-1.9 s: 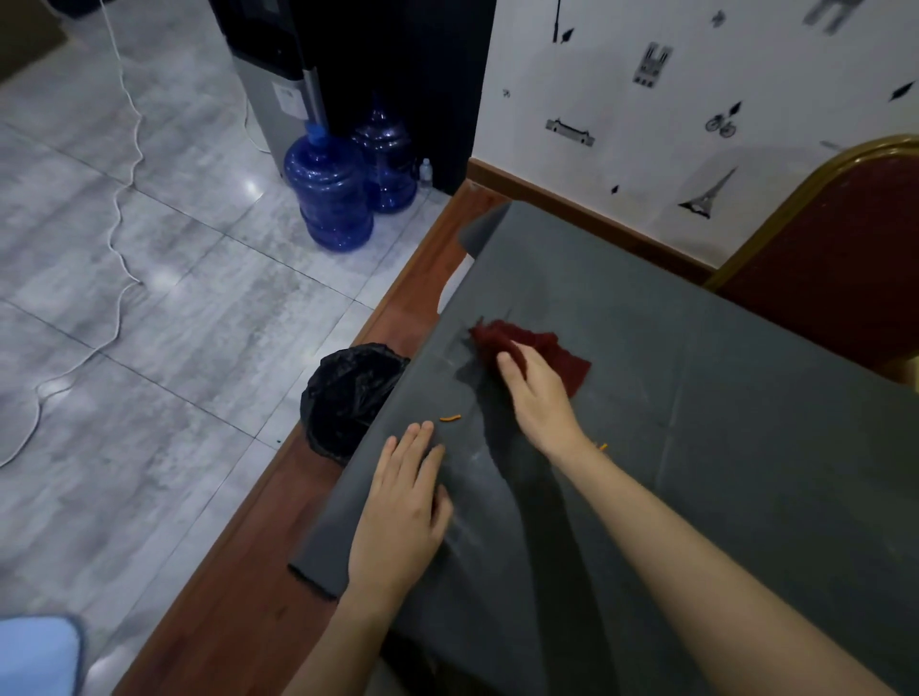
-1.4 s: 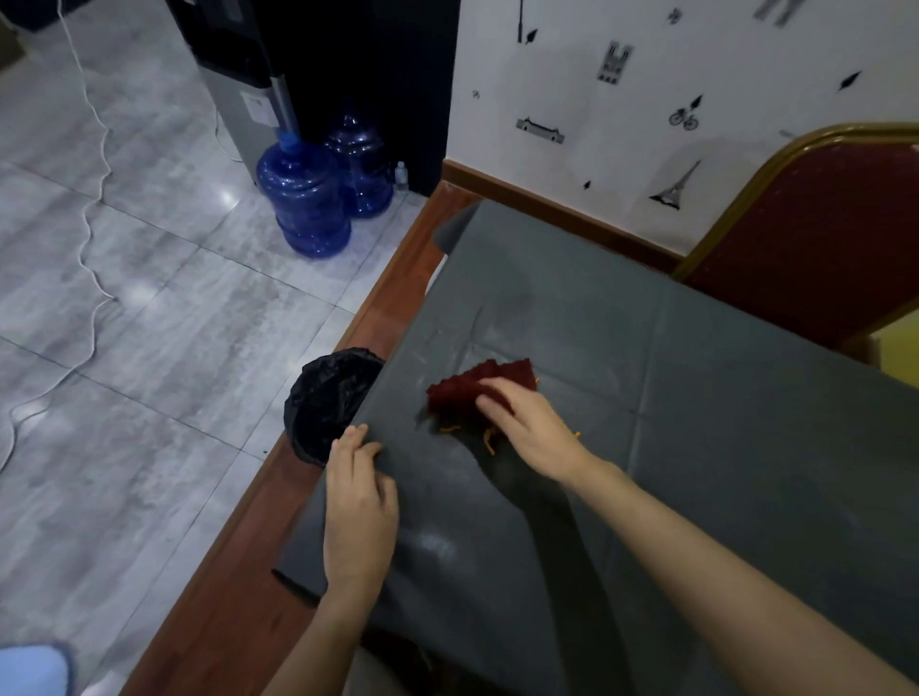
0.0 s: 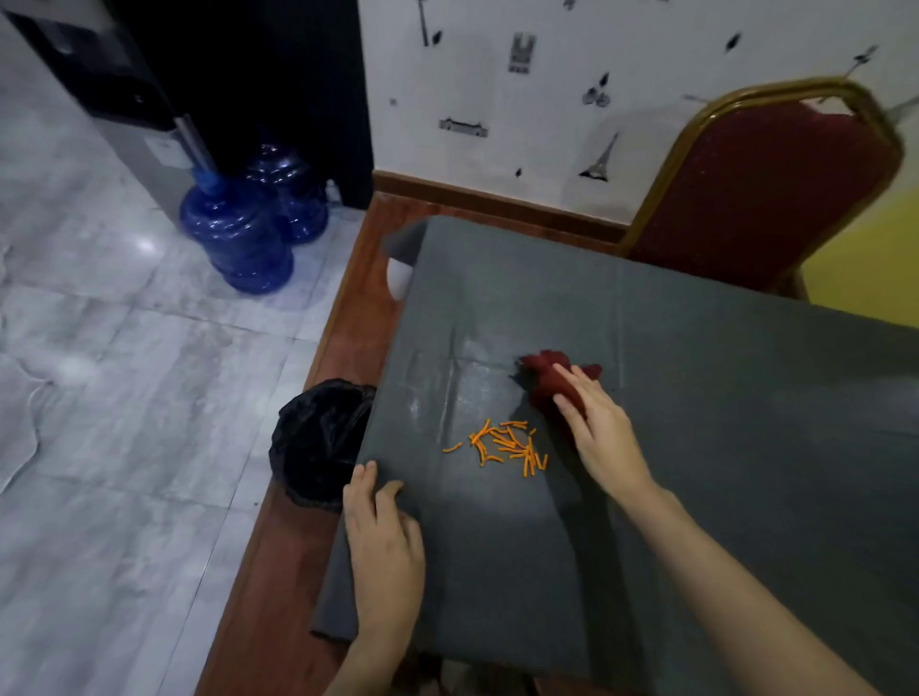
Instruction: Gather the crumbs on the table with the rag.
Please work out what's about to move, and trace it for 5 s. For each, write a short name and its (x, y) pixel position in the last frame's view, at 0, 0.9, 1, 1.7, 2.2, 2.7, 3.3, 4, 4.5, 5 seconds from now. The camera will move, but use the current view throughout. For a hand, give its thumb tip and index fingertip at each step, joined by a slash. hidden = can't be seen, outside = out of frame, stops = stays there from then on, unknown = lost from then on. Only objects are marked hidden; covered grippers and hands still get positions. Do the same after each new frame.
dark red rag: (557, 382) (520, 439) (504, 434) (553, 400) (462, 391) (534, 454) (472, 434) (474, 435) (488, 455) (494, 464)
pile of orange stick crumbs: (507, 445) (471, 430) (457, 424) (436, 431) (432, 432) (434, 431) (423, 429) (422, 435) stops
left hand: (393, 515)/(398, 491) (401, 506)/(395, 465) (398, 511)/(393, 469) (397, 513)/(395, 472) (397, 512)/(395, 472) (396, 512)/(395, 473) (397, 513)/(395, 472) (397, 510)/(395, 471) (398, 514)/(391, 471) (368, 534)/(371, 521)
right hand: (560, 396)/(555, 371) (487, 478)/(503, 437) (473, 474)/(487, 433) (534, 433)/(539, 401) (458, 428)/(455, 398) (499, 490)/(511, 452) (450, 476)/(456, 432) (460, 481)/(463, 436) (465, 510)/(471, 450) (448, 567)/(444, 535)

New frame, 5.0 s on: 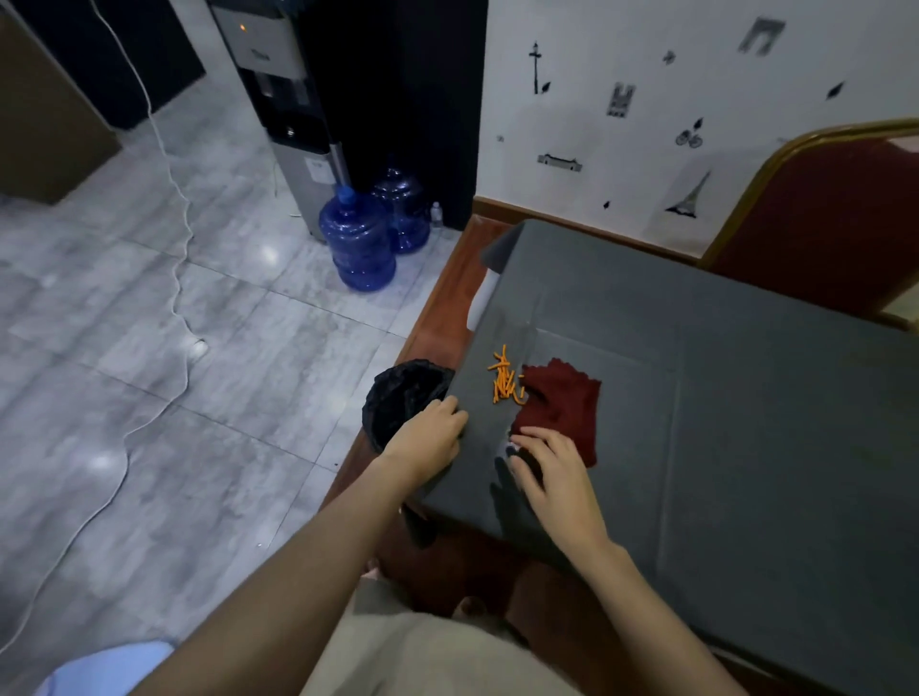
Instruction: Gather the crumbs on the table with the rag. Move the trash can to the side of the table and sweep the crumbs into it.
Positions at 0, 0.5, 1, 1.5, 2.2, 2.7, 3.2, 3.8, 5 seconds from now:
dark red rag: (557, 410) (557, 410) (557, 410) (557, 410) (557, 410) (557, 410) (557, 410) (560, 392) (411, 364)
pile of orange stick crumbs: (505, 379) (505, 379) (505, 379) (505, 379) (505, 379) (505, 379) (505, 379) (505, 379) (384, 357)
trash can with black liner: (406, 403) (406, 403) (406, 403) (406, 403) (398, 400) (326, 330) (358, 333) (370, 350) (366, 345)
left hand: (456, 432)/(458, 426) (377, 415)/(383, 413) (331, 399)/(333, 399) (359, 397)/(361, 402) (355, 399)/(351, 392) (258, 340)/(252, 333) (287, 341)/(278, 334) (299, 361)/(292, 357) (297, 348)/(293, 343)
right hand: (515, 457)/(514, 437) (394, 410)/(388, 401) (363, 389)/(370, 387) (412, 405)/(419, 408) (431, 412)/(431, 418) (394, 344)/(395, 340) (491, 387)/(501, 366) (560, 431)/(579, 394) (433, 355)/(437, 345)

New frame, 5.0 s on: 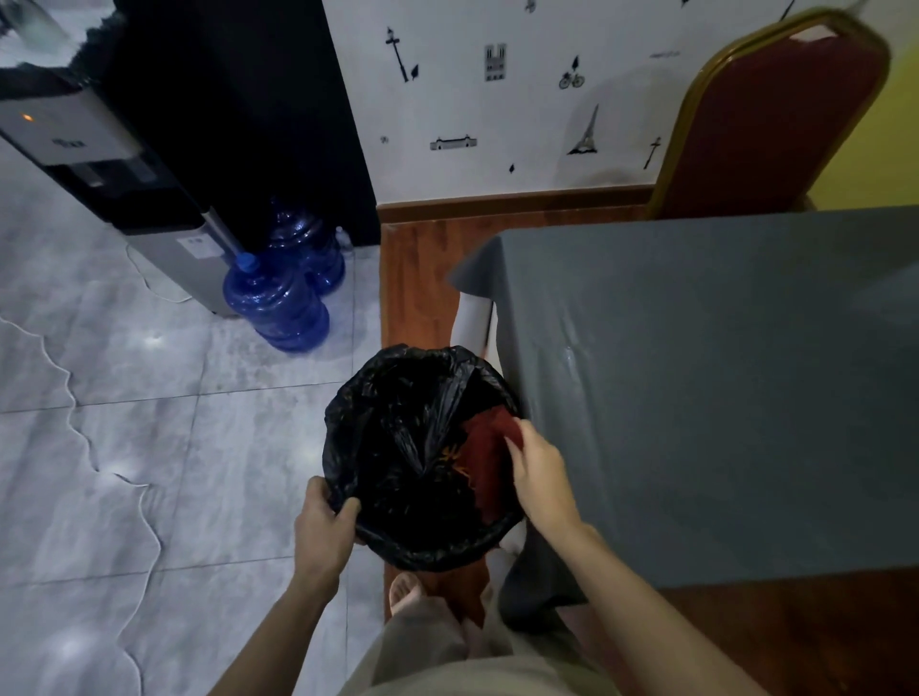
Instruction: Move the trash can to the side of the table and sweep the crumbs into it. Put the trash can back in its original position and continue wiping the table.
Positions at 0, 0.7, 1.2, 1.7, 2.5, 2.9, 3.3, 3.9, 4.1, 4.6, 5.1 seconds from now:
dark red rag: (490, 456) (584, 392) (553, 429) (588, 445) hidden hidden hidden (612, 440) (606, 446) (596, 357) (687, 378)
pile of orange stick crumbs: (452, 461) (466, 475) (468, 486) (446, 482) (439, 454) (446, 462) (453, 461) stops
trash can with black liner: (424, 456) (427, 467) (425, 483) (397, 474) (407, 449) (421, 454) (426, 442) stops
left hand: (350, 500)/(344, 499) (353, 513)/(346, 511) (351, 528)/(345, 528) (316, 518)/(310, 518) (363, 484)/(359, 483) (383, 482)/(378, 482) (382, 481)/(376, 478) (482, 466)/(484, 458) (507, 459)/(511, 449) (563, 447)/(535, 409) (562, 452)/(539, 407)
right hand: (506, 435)/(500, 420) (568, 419)/(564, 390) (564, 450)/(542, 435) (543, 487)/(562, 439) (451, 436)/(468, 437) (464, 444)/(468, 452) (445, 456)/(466, 442) (569, 463)/(581, 428) (605, 493)/(599, 425) (587, 389)/(594, 336) (700, 420)/(677, 360)

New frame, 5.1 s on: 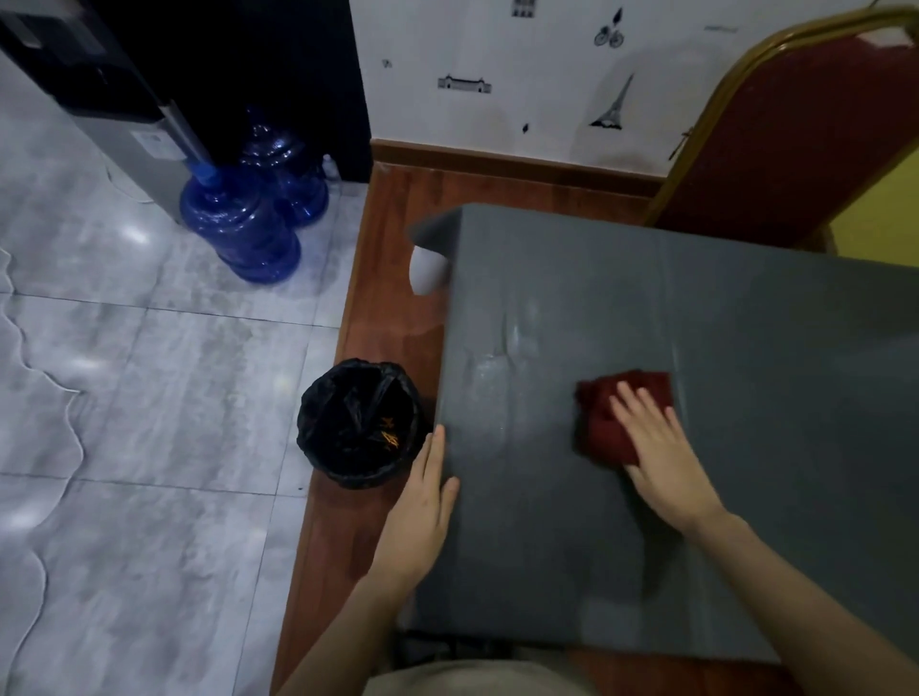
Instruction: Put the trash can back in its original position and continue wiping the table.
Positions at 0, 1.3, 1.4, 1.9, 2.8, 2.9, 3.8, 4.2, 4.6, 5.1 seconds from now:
dark red rag: (622, 416) (642, 426) (676, 421) (853, 426) (839, 348) (810, 335) (715, 313) (801, 421) (917, 454) outside
left hand: (457, 476)/(442, 423) (549, 453)/(547, 411) (590, 448)/(585, 406) (666, 397)/(643, 361) (602, 325)/(585, 296) (600, 326)/(584, 297) (603, 329)/(589, 299) (677, 377)/(659, 350) (774, 478)/(749, 443) (794, 517)/(786, 476)
right hand: (625, 463)/(616, 395) (648, 477)/(633, 414) (710, 485)/(692, 416) (816, 462)/(835, 412) (807, 382)/(826, 340) (763, 362)/(793, 330) (695, 373)/(696, 320) (842, 478)/(817, 417) (883, 501)/(878, 450) outside

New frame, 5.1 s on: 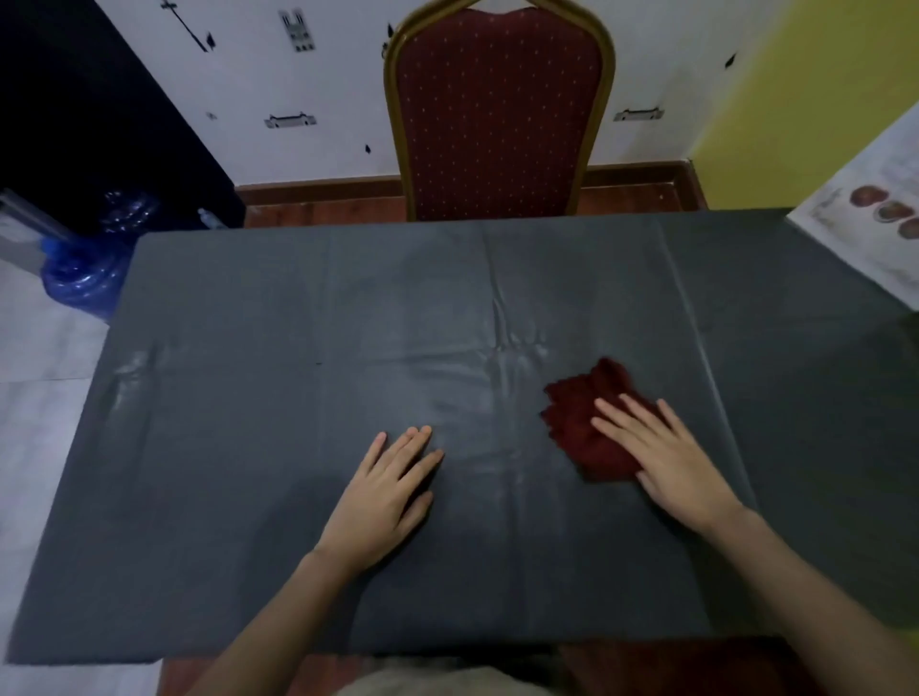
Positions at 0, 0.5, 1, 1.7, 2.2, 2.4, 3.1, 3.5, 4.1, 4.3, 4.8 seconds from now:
dark red rag: (602, 420) (519, 359) (640, 430) (801, 403) (612, 374) (679, 335) (484, 353) (566, 258) (598, 289) (595, 308) (569, 421)
left hand: (428, 491)/(435, 450) (379, 417)/(370, 378) (381, 419)/(371, 384) (534, 431)/(527, 396) (535, 433)/(523, 396) (524, 428)/(510, 395) (484, 446)/(483, 407) (460, 438)/(453, 399) (453, 432)/(446, 394) (454, 431)/(447, 395) (499, 450)/(484, 419)
right hand: (649, 478)/(599, 416) (499, 407)/(498, 359) (674, 496)/(639, 419) (813, 459)/(795, 396) (650, 421)/(607, 371) (717, 388)/(688, 330) (530, 382)/(492, 347) (556, 292)/(565, 256) (614, 337)/(610, 291) (586, 359)/(583, 320) (624, 456)/(582, 419)

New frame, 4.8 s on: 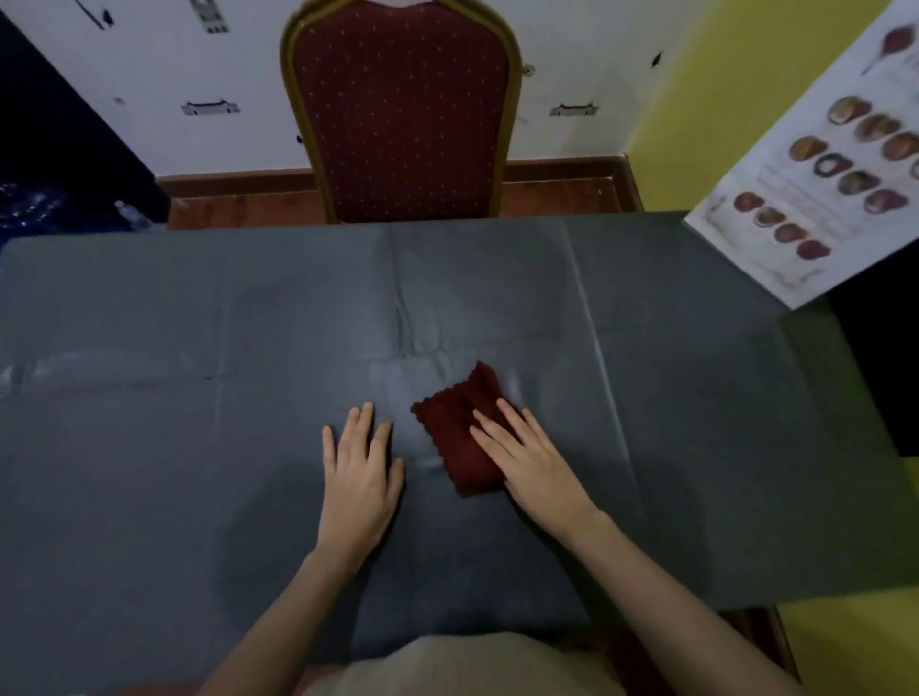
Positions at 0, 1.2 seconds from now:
dark red rag: (465, 428) (724, 449)
left hand: (394, 460)/(382, 429) (697, 466)/(692, 459)
right hand: (516, 459)/(478, 425) (756, 490)/(755, 466)

